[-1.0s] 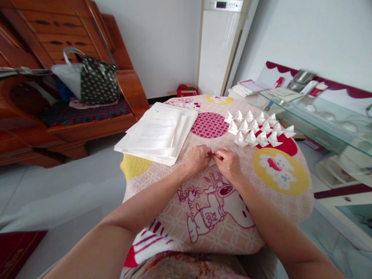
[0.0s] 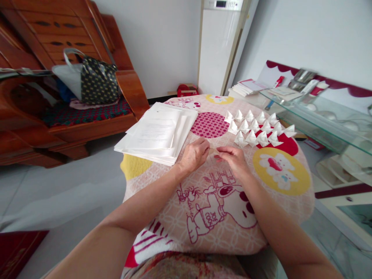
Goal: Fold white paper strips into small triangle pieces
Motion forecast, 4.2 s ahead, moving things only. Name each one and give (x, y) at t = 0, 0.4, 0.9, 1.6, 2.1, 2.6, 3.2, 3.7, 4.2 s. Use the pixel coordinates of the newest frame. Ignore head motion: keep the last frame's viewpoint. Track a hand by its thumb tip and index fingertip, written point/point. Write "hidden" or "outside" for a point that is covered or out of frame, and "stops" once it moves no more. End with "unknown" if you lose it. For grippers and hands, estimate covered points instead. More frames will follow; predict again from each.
small folded white paper boat: (212, 153) (213, 153) (214, 153) (215, 153) (215, 157) (215, 159) (213, 158) (212, 160) (212, 161)
left hand: (207, 148)/(208, 152) (207, 148)/(208, 152) (209, 148)/(209, 152) (209, 149)/(210, 154) (208, 155)/(210, 156) (207, 158)/(210, 157) (210, 148)/(210, 153) (209, 155)/(209, 156) (210, 159)/(208, 159)
right hand: (217, 153)/(216, 150) (218, 152)/(217, 150) (218, 152)/(217, 150) (218, 153)/(216, 154) (221, 157)/(217, 152) (221, 157)/(223, 162) (223, 150)/(225, 159) (216, 159)/(223, 166) (214, 164)/(222, 170)

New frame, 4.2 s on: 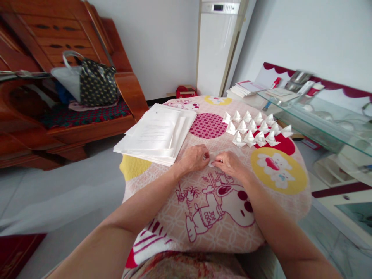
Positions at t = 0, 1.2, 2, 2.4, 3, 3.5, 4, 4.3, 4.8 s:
small folded white paper boat: (211, 161) (249, 137) (282, 140) stops
white printed paper sheet: (157, 131) (157, 131) (157, 131) (157, 131) (157, 131) (157, 131) (156, 130) (156, 129) (199, 150)
left hand: (208, 159)/(207, 160) (202, 148)/(208, 140) (202, 151)/(208, 148) (202, 151)/(208, 148) (196, 145)/(198, 147) (165, 147)/(167, 137) (163, 147)/(165, 140) (162, 137)/(164, 140) (217, 160)/(213, 165)
right hand: (213, 164)/(220, 170) (247, 144)/(243, 144) (288, 147)/(282, 147) (292, 144)/(287, 142) (225, 157)/(223, 159) (226, 156)/(224, 159) (226, 157)/(224, 159) (226, 157)/(224, 160) (221, 159)/(216, 159)

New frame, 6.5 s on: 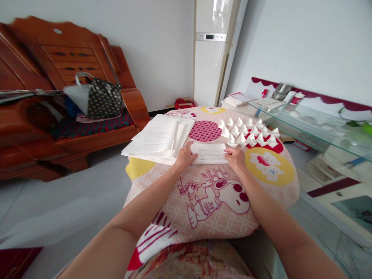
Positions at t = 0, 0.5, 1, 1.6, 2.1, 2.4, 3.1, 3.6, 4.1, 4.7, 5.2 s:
left hand: (195, 154)/(192, 143) (195, 157)/(197, 152) (195, 158)/(196, 151) (195, 157)/(195, 150) (195, 157)/(195, 152) (195, 157)/(197, 153) (206, 162)/(210, 154) (208, 163)/(213, 156) unknown
right hand: (226, 155)/(223, 151) (225, 155)/(222, 153) (225, 155)/(222, 154) (225, 155)/(222, 154) (225, 155)/(221, 154) (225, 155)/(222, 153) (225, 154)/(224, 156) (218, 154)/(216, 158) (215, 165)/(214, 166) (230, 159)/(228, 160) (218, 162)/(218, 163)

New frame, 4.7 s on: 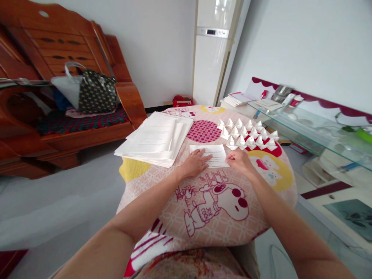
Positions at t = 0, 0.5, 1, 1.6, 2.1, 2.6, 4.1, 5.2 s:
white printed paper sheet: (209, 156) (207, 154) (208, 156) (208, 156) (209, 156) (206, 157) (198, 182) (210, 190)
left hand: (207, 164)/(211, 157) (208, 169)/(209, 173) (197, 169)/(198, 174) (186, 166)/(193, 169) (190, 153)/(196, 155) (191, 144)/(193, 138) (197, 149)/(199, 150) (204, 166)/(205, 163)
right hand: (229, 162)/(227, 163) (217, 164)/(216, 165) (217, 164)/(216, 165) (217, 164)/(216, 165) (229, 154)/(227, 158) (224, 158)/(225, 161) (230, 148)/(225, 149) (225, 165)/(222, 161)

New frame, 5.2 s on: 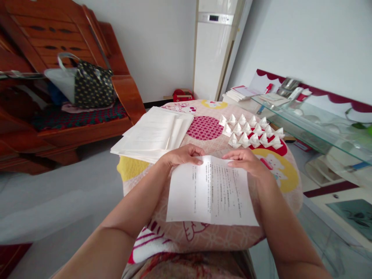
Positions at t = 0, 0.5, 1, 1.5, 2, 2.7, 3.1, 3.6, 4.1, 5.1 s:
white printed paper sheet: (210, 191) (212, 191) (210, 196) (210, 198) (210, 198) (210, 192) (210, 188) (212, 188) (213, 187) (218, 167)
left hand: (204, 167)/(206, 163) (207, 169)/(209, 167) (211, 166)/(210, 166) (213, 167)/(211, 167) (214, 164)/(211, 166) (210, 160)/(202, 164) (208, 157)/(199, 162) (207, 157)/(201, 163) (207, 158)/(201, 163) (207, 161)/(208, 152)
right hand: (228, 166)/(224, 161) (216, 164)/(212, 167) (214, 165)/(216, 170) (214, 166)/(217, 170) (214, 165)/(216, 169) (217, 161)/(224, 167) (218, 159)/(229, 165) (219, 160)/(229, 164) (219, 159)/(230, 164) (237, 155)/(241, 161)

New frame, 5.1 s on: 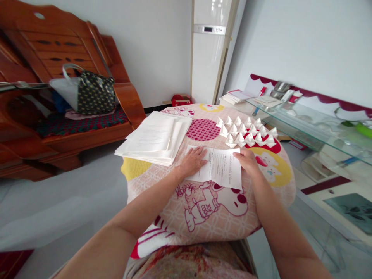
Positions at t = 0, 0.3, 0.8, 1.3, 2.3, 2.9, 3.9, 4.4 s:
white printed paper sheet: (216, 166) (218, 166) (221, 167) (229, 170) (241, 173) (241, 173) (223, 142) (219, 144)
white half sheet with sparse print: hidden hidden hidden (203, 165) (200, 164) (199, 164) (184, 146) (184, 146)
right hand: (233, 153)/(237, 159) (235, 156)/(238, 160) (234, 168)/(234, 166) (237, 172)/(236, 168) (248, 180)/(246, 172) (249, 177)/(246, 174) (223, 152)/(222, 149) (229, 152)/(232, 144)

